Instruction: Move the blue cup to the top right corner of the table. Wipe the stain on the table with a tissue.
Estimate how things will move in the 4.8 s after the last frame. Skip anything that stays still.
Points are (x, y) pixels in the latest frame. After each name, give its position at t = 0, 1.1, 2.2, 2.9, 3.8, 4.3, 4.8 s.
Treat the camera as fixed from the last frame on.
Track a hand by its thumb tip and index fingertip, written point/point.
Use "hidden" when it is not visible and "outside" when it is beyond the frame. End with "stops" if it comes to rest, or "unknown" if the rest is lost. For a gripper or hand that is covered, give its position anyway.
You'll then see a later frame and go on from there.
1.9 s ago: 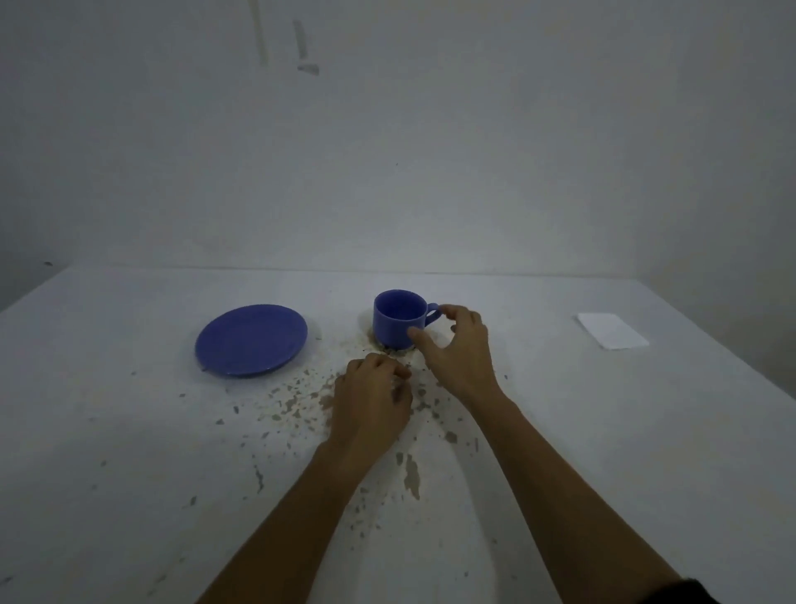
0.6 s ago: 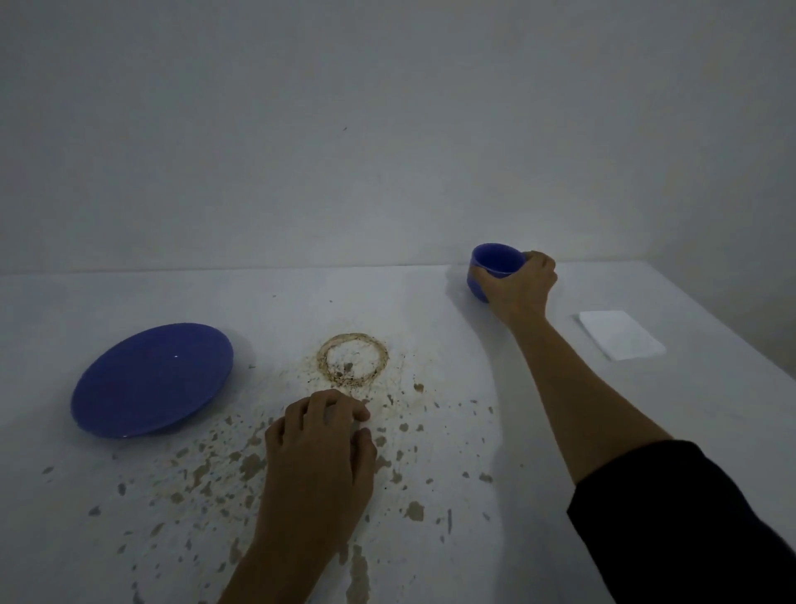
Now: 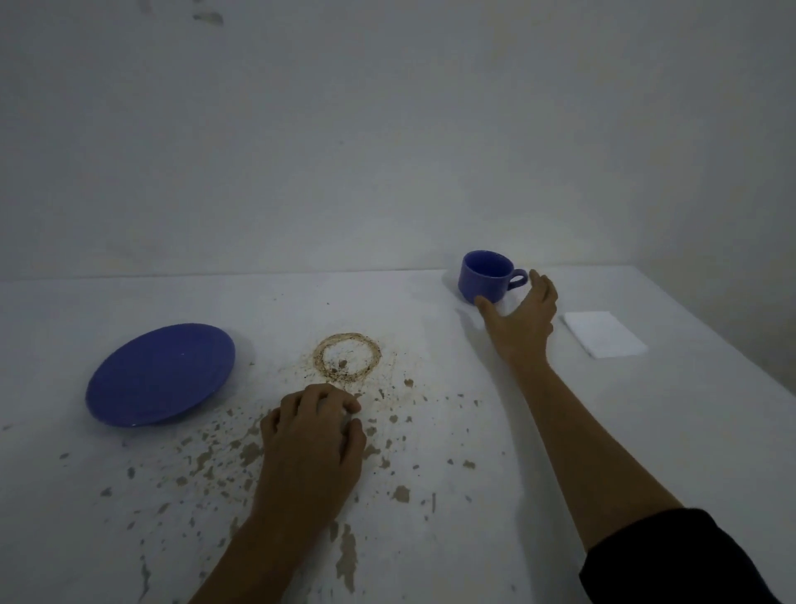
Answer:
white tissue: (603, 334) (584, 334) (327, 432) (343, 479) (369, 367) (392, 361) (381, 354)
left hand: (352, 421)/(355, 416) (555, 420)/(556, 419) (297, 428)/(310, 442) (286, 424)/(291, 404) (323, 446)/(326, 435) stops
right hand: (477, 296)/(534, 273) (605, 350)/(601, 358) (355, 428)/(338, 416) (336, 454)/(357, 467) (368, 392)/(370, 366) (409, 406)/(380, 361) (395, 394)/(375, 354)

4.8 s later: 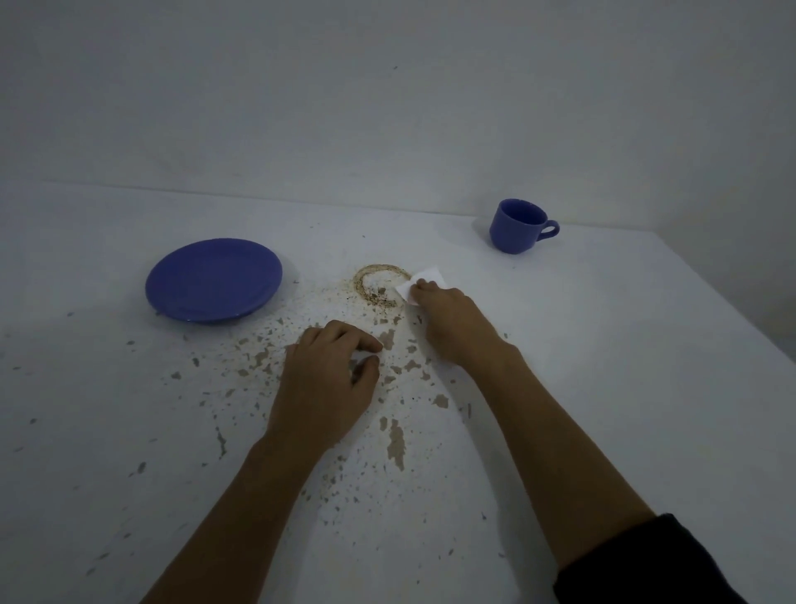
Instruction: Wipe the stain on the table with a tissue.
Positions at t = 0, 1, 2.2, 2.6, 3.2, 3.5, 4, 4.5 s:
white tissue: (420, 284) (403, 299) (385, 288) (379, 290) (380, 277) (385, 303) (402, 275) (405, 269)
left hand: (374, 357)/(376, 349) (374, 355)/(377, 349) (357, 351)/(361, 335) (355, 350)/(357, 331) (356, 348)/(353, 320) (357, 347)/(352, 320) (358, 348)/(357, 326) (357, 351)/(355, 330)
right hand: (434, 319)/(416, 283) (420, 346)/(392, 307) (387, 334)/(369, 304) (387, 331)/(365, 304) (397, 314)/(375, 284) (403, 335)/(377, 309) (416, 311)/(394, 276) (413, 304)/(396, 280)

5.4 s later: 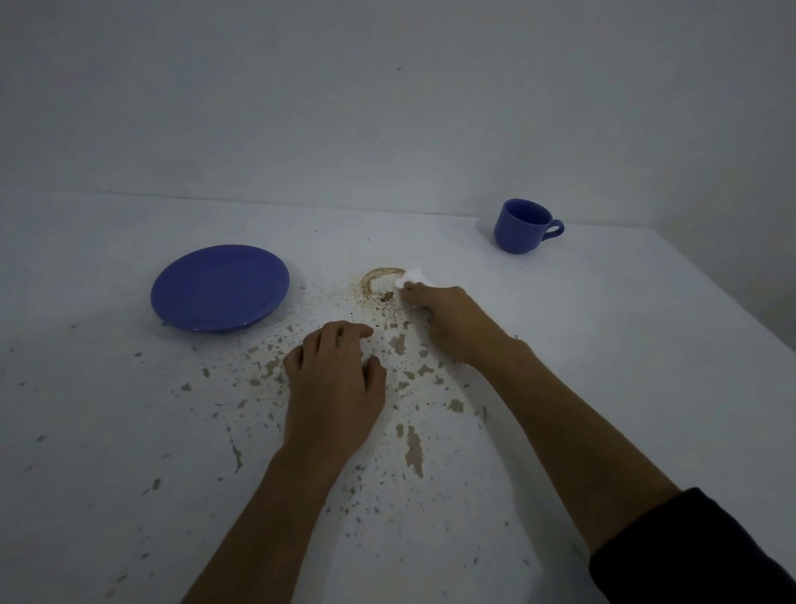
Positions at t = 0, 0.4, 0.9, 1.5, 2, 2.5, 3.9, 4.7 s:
white tissue: (410, 279) (413, 292) (415, 262) (388, 267) (409, 281) (434, 291) (392, 283) (396, 267)
right hand: (434, 314)/(407, 284) (429, 341)/(403, 299) (423, 296)/(407, 277) (405, 294)/(384, 278) (425, 274)/(402, 256) (434, 277)/(426, 257) (414, 280)/(395, 279) (411, 268)/(397, 269)

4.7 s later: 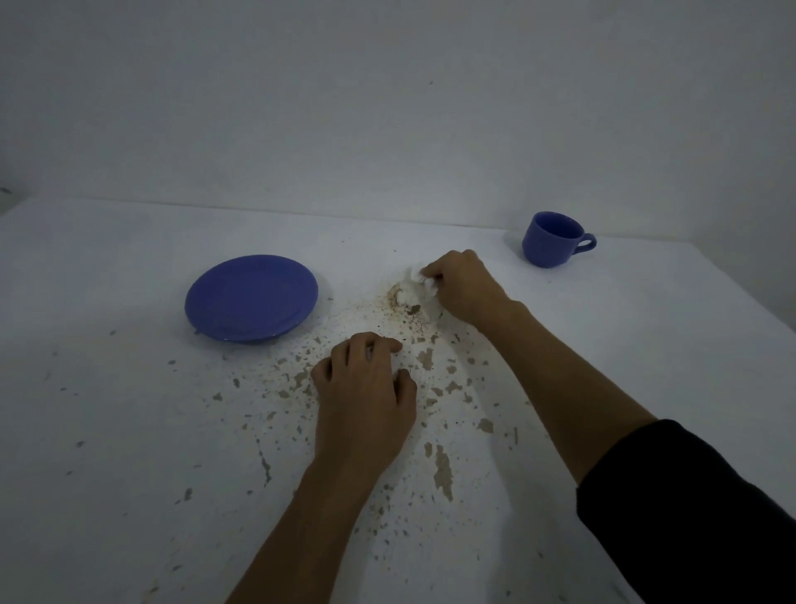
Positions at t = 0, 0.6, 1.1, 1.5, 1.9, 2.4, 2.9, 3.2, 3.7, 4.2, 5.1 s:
white tissue: (423, 279) (401, 291) (416, 299) (410, 291) (403, 320) (418, 284) (455, 307) (415, 311) (381, 321) (410, 356) (402, 373)
left hand: (399, 369)/(396, 347) (400, 370)/(395, 347) (399, 371)/(396, 348) (399, 369)/(396, 347) (402, 366)/(378, 318) (402, 366)/(384, 319) (401, 365)/(383, 317) (385, 361)/(371, 312) (381, 358)/(360, 306) (385, 361)/(368, 310) (370, 368)/(365, 310)
right hand: (439, 280)/(424, 281) (414, 295)/(398, 283) (439, 291)/(410, 284) (431, 304)/(417, 302) (424, 332)/(406, 333) (440, 286)/(426, 283) (469, 313)/(463, 302) (440, 329)/(429, 333) (399, 319)/(380, 310) (428, 355)/(403, 347) (402, 379)/(405, 388)

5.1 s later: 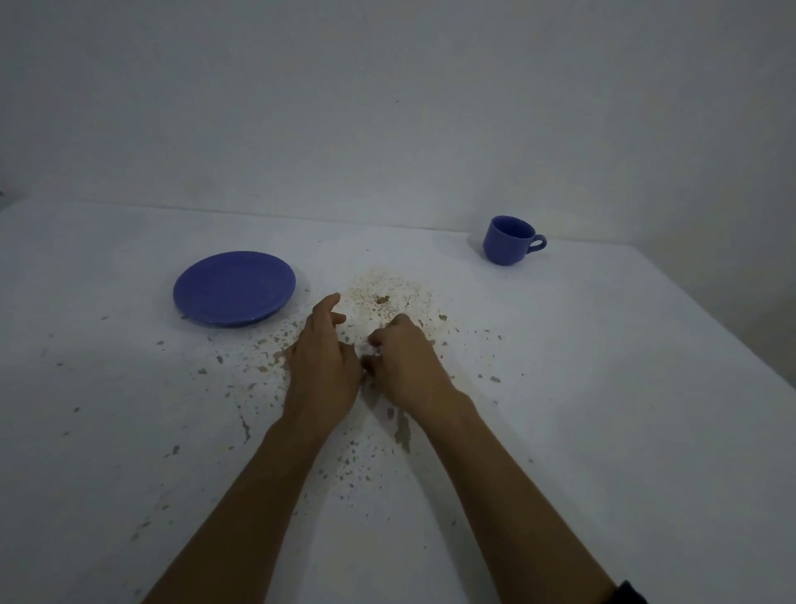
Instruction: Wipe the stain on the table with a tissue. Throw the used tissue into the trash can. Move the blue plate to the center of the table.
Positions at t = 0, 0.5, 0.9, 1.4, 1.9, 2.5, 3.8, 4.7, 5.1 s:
blue plate: (234, 288) (234, 288) (234, 288) (234, 288) (234, 288) (234, 288) (234, 288) (348, 275) (397, 288)
white tissue: (369, 351) (369, 376) (530, 383) outside outside hidden hidden hidden hidden
left hand: (341, 346)/(336, 295) (324, 336)/(320, 297) (447, 371)/(449, 332) outside outside outside (248, 368)/(237, 342) (309, 290)/(310, 274) (361, 293)/(366, 286)
right hand: (369, 357)/(373, 365) (384, 375)/(374, 370) (524, 387)/(519, 376) outside outside outside (296, 398)/(289, 374) (295, 398)/(289, 365) (296, 399)/(291, 360)

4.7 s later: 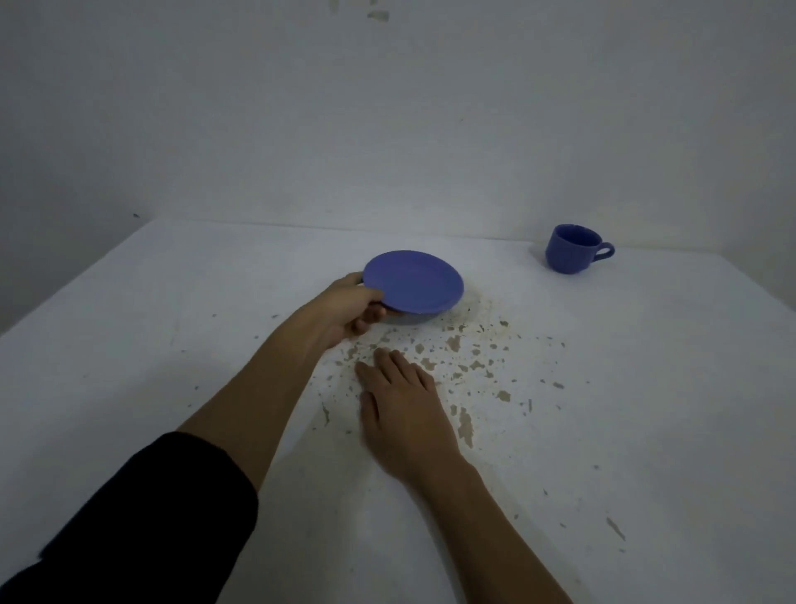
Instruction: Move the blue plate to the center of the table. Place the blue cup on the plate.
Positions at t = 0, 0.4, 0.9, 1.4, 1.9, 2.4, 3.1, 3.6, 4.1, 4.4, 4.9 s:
blue cup: (572, 249) (572, 249) (572, 249) (572, 249) (572, 249) (572, 249) (577, 261) (499, 261) (458, 282) stops
blue plate: (413, 281) (456, 295) (454, 299) stops
left hand: (379, 295)/(380, 280) (425, 298)/(429, 292) (422, 307)/(425, 301) (443, 330)/(445, 338) (510, 405)/(509, 398) (512, 415)/(509, 406) (512, 403)/(508, 397) (511, 400)/(503, 398) (510, 396)/(500, 392) stops
right hand: (368, 389)/(362, 360) (369, 390)/(364, 356) (374, 386)/(367, 358) (468, 364)/(453, 366) (561, 300)/(563, 298) (610, 248)/(631, 245) (604, 266)/(602, 270) (540, 269)/(534, 268) (496, 279)/(491, 279) (498, 281)/(494, 274) (499, 278)/(493, 270)

